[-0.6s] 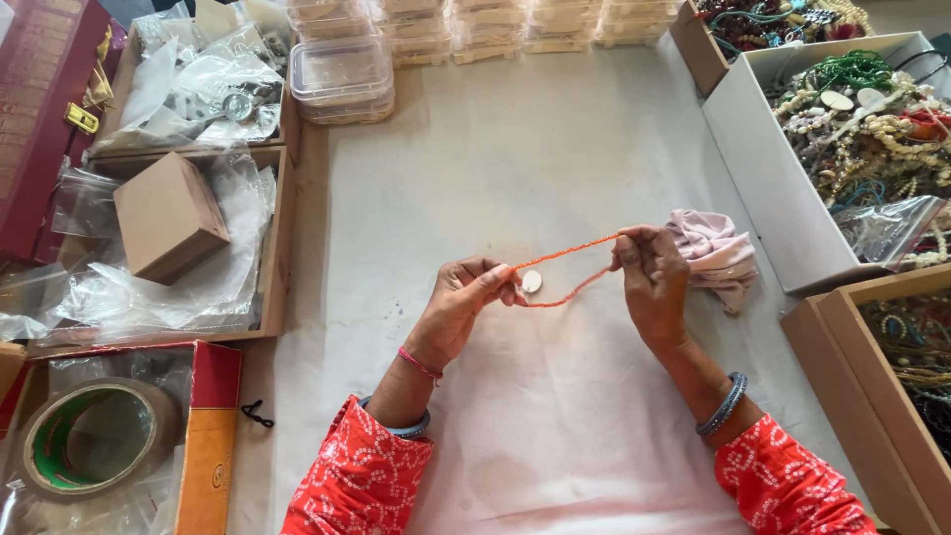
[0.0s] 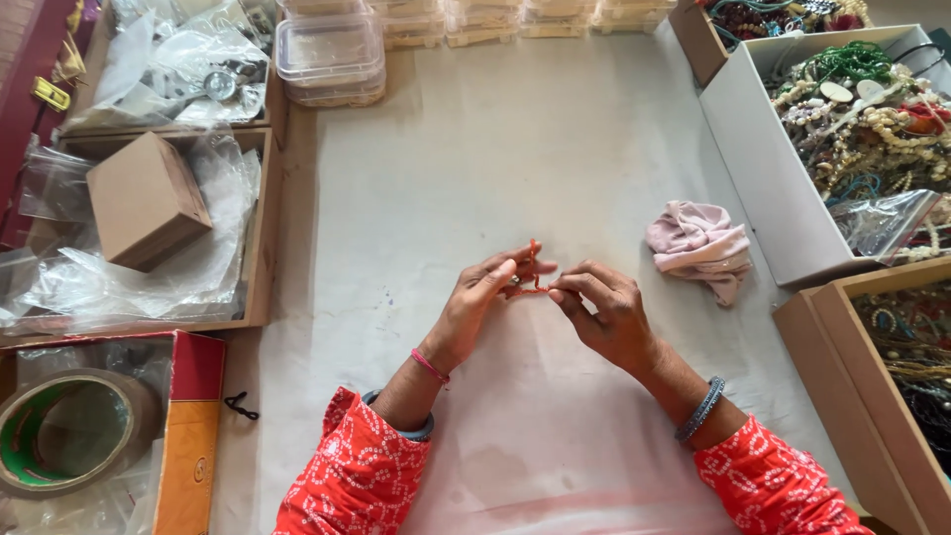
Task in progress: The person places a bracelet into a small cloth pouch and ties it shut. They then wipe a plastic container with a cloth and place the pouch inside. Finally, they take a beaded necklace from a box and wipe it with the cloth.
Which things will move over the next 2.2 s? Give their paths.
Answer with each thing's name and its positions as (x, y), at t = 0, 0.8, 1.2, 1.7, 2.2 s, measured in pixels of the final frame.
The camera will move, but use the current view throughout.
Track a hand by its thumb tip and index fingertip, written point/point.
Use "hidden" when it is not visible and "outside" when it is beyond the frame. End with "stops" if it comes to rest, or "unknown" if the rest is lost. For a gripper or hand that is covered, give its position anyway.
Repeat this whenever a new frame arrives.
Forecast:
left hand: (507, 260)/(537, 245) (486, 248)/(507, 251) (526, 278)/(541, 257) (536, 286)/(544, 290) (498, 257)/(534, 264)
right hand: (552, 289)/(558, 284) (560, 282)/(558, 262) (549, 291)/(540, 277) (550, 286)/(545, 263) (559, 283)/(554, 270)

